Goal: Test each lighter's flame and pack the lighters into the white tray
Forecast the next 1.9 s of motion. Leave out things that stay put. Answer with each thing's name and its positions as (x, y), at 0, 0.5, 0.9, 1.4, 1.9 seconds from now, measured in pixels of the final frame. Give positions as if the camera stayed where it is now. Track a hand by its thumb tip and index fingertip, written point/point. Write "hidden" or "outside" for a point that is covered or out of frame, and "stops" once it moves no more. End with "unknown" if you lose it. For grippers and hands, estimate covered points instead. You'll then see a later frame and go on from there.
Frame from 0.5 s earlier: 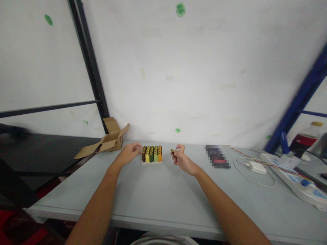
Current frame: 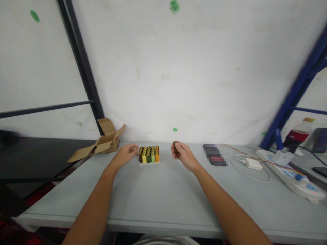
dark brown lighter: (176, 148) (189, 148) (194, 150) (191, 151) (188, 151)
right hand: (175, 143)/(172, 148) (187, 142)/(188, 152) (192, 143)/(193, 153) (190, 144)/(190, 154) (188, 147)/(190, 148)

